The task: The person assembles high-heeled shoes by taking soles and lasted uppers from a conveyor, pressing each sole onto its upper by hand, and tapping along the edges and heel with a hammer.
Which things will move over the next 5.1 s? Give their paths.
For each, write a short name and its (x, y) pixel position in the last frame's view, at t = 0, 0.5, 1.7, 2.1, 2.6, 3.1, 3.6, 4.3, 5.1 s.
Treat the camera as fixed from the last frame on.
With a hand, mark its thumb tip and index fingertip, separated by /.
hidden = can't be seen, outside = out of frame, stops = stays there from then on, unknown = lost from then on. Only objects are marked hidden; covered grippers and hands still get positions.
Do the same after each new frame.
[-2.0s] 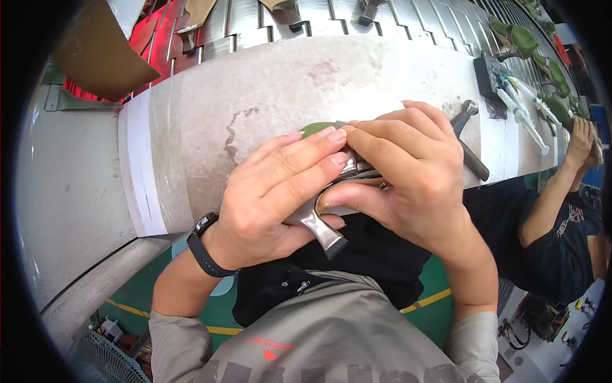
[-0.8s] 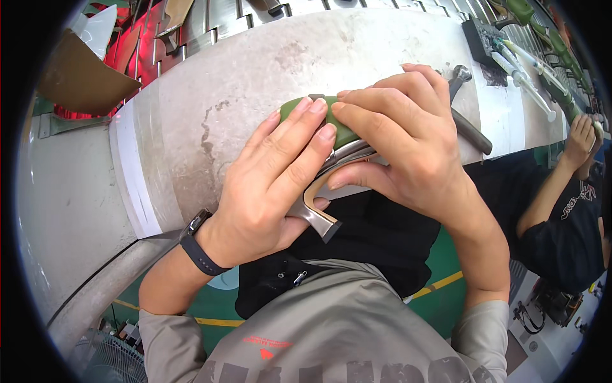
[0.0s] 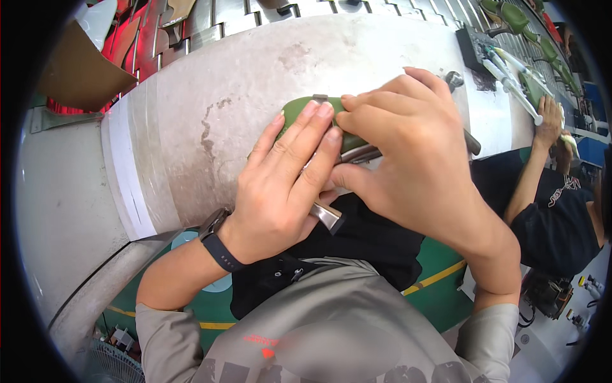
green lasted shoe with silver heel: (344, 139) (358, 126) (375, 114) (379, 118) (372, 117) (371, 117) (345, 124) (343, 120) (386, 139)
cobbler's hammer: (467, 129) (467, 129) (469, 147) (447, 152) (469, 105) (435, 199) (401, 224) (428, 213) (471, 163)
left hand: (325, 181)/(344, 125) (350, 176)/(352, 90) (367, 145)/(396, 60) (360, 158)/(398, 67) (351, 167)/(395, 76) (349, 159)/(396, 73) (344, 141)/(345, 80) (362, 139)/(343, 72) (427, 177)/(504, 3)
right hand: (346, 168)/(350, 119) (378, 147)/(385, 84) (449, 134)/(455, 101) (463, 139)/(441, 116) (450, 84)/(444, 62) (401, 186)/(417, 140) (362, 207)/(395, 164) (392, 203)/(404, 161) (473, 152)/(465, 114)

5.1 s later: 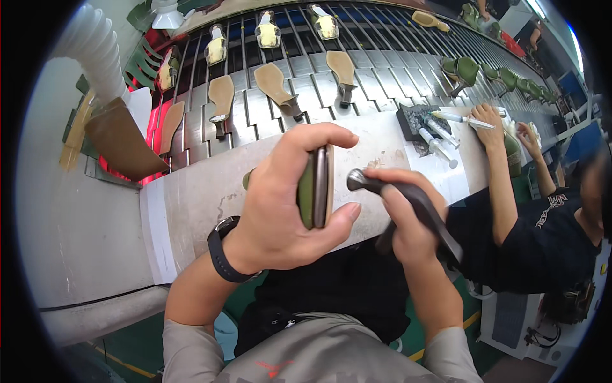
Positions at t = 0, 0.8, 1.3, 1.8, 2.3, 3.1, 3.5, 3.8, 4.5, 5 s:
green lasted shoe with silver heel: (311, 190) (278, 209) (278, 210) (278, 219) (283, 216) (289, 225) (295, 231) (291, 226) (252, 210) (387, 44)
cobbler's hammer: (406, 201) (391, 299) (358, 286) (365, 251) (349, 333) (368, 229) (346, 200) (342, 169) (366, 190) (366, 190)
left hand: (344, 205)/(341, 125) (337, 271)/(319, 232) (301, 258)/(287, 235) (299, 259)/(292, 242) (306, 262)/(291, 239) (303, 270)/(299, 256) (310, 280)/(307, 267) (308, 275)/(304, 261) (166, 231)/(187, 198) (244, 192)/(262, 188)
right hand: (388, 191)/(384, 172) (353, 317)/(350, 262) (341, 283)/(336, 266) (334, 262)/(325, 237) (311, 320)/(308, 298) (328, 235)/(324, 224) (311, 198)/(309, 186) (292, 181)/(300, 183) (340, 206)/(310, 207) (398, 42)/(397, 46)

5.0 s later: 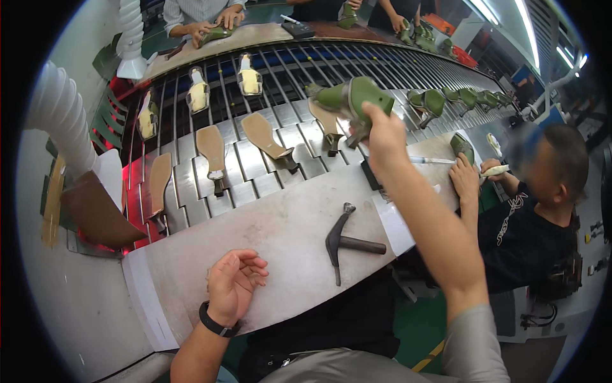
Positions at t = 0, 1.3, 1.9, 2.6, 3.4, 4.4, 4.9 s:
green lasted shoe with silver heel: (352, 101) (382, 108) stops
tan sole with heel: (266, 139) (247, 88) (244, 72) (277, 236) (245, 246) (250, 286) (250, 306)
green lasted upper with silver straps: (250, 77) (250, 77) (250, 77) (187, 209) (227, 225) (250, 219) (257, 224)
left hand: (237, 255)/(252, 249) (278, 270)/(271, 253) (267, 271)/(262, 256) (213, 254)/(197, 227) (165, 237)/(186, 216) (218, 265)/(213, 236) (221, 285)/(211, 244)
right hand: (365, 104)/(363, 105) (262, 93)/(266, 82) (250, 93)/(266, 71) (270, 212)/(272, 210) (275, 262)/(279, 258) (269, 311)/(276, 274) (254, 302)/(256, 271)

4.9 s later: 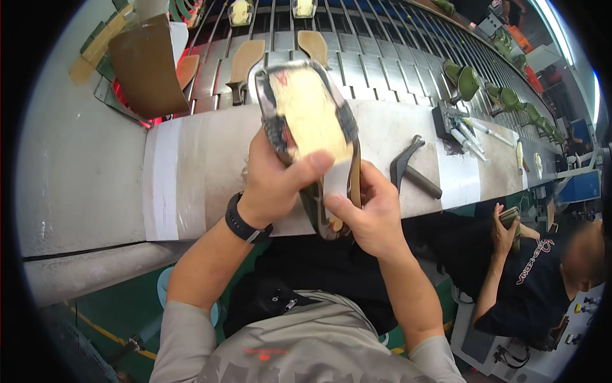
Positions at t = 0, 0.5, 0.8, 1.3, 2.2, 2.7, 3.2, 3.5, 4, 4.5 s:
tan sole with heel: (355, 177) (356, 246) (344, 245) (341, 253) (328, 256) (326, 265) (339, 250) (366, 182) (363, 176) (342, 183)
green lasted upper with silver straps: (314, 139) (329, 164) (335, 177) (331, 194) (327, 198) (328, 200) (345, 183) (328, 190) (335, 193) (331, 204)
left hand: (322, 148)/(315, 109) (341, 160)/(349, 101) (260, 218)/(360, 148) (340, 315)/(362, 172) (324, 323)/(345, 173) (321, 256)/(345, 175) (270, 144)/(361, 133) (289, 43)/(372, 74) (311, 56)/(367, 68) (311, 134)/(337, 73)
right hand: (330, 191)/(336, 162) (355, 264)/(337, 257) (350, 259)/(327, 264) (347, 273)/(326, 278) (339, 283)/(319, 290) (337, 278)/(313, 286) (356, 255)/(321, 253) (392, 169)/(348, 171) (390, 167)/(347, 165) (373, 173)/(332, 176)

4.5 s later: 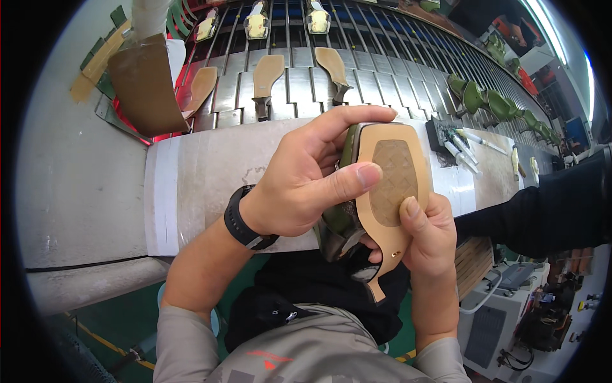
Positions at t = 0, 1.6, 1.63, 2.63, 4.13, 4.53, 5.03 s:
tan sole with heel: (388, 201) (303, 226) (304, 224) (317, 217) (273, 231) (273, 234) (308, 209)
green lasted upper with silver straps: (341, 211) (321, 181) (322, 181) (324, 178) (264, 189) (259, 204) (284, 211)
left hand: (379, 170)/(380, 112) (274, 228)/(275, 201) (279, 228)/(281, 200) (304, 216)/(299, 208) (240, 142)/(294, 173) (251, 151)/(293, 172) (305, 114)/(306, 130)
right hand: (409, 192)/(374, 194) (323, 225)/(329, 215) (328, 224)/(334, 213) (336, 215)/(347, 205) (299, 230)/(281, 196) (296, 222)/(278, 190) (296, 169)/(301, 159)

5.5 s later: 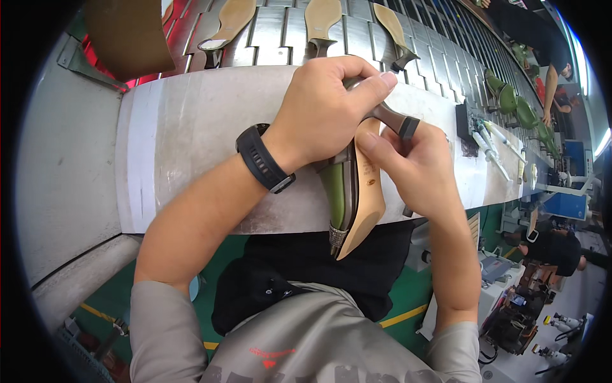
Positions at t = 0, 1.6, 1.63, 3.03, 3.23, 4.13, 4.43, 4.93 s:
tan sole with heel: (367, 182) (363, 176) (364, 174) (345, 211) (339, 214) (342, 223) (340, 212) (374, 196)
green lasted upper with silver straps: (337, 182) (333, 189) (334, 189) (342, 175) (338, 178) (336, 180) (338, 168) (364, 170)
left hand: (389, 78)/(376, 90) (384, 68)/(376, 93) (384, 68)/(375, 93) (332, 234)/(333, 184) (326, 235)/(333, 190) (321, 237)/(332, 199) (329, 237)/(336, 188) (343, 198)/(362, 134)
right hand: (363, 139)/(379, 150) (344, 186)/(357, 133) (344, 180)/(355, 131) (336, 224)/(354, 150) (335, 224)/(353, 154) (343, 226)/(352, 162) (346, 208)/(353, 152) (375, 193)/(388, 140)

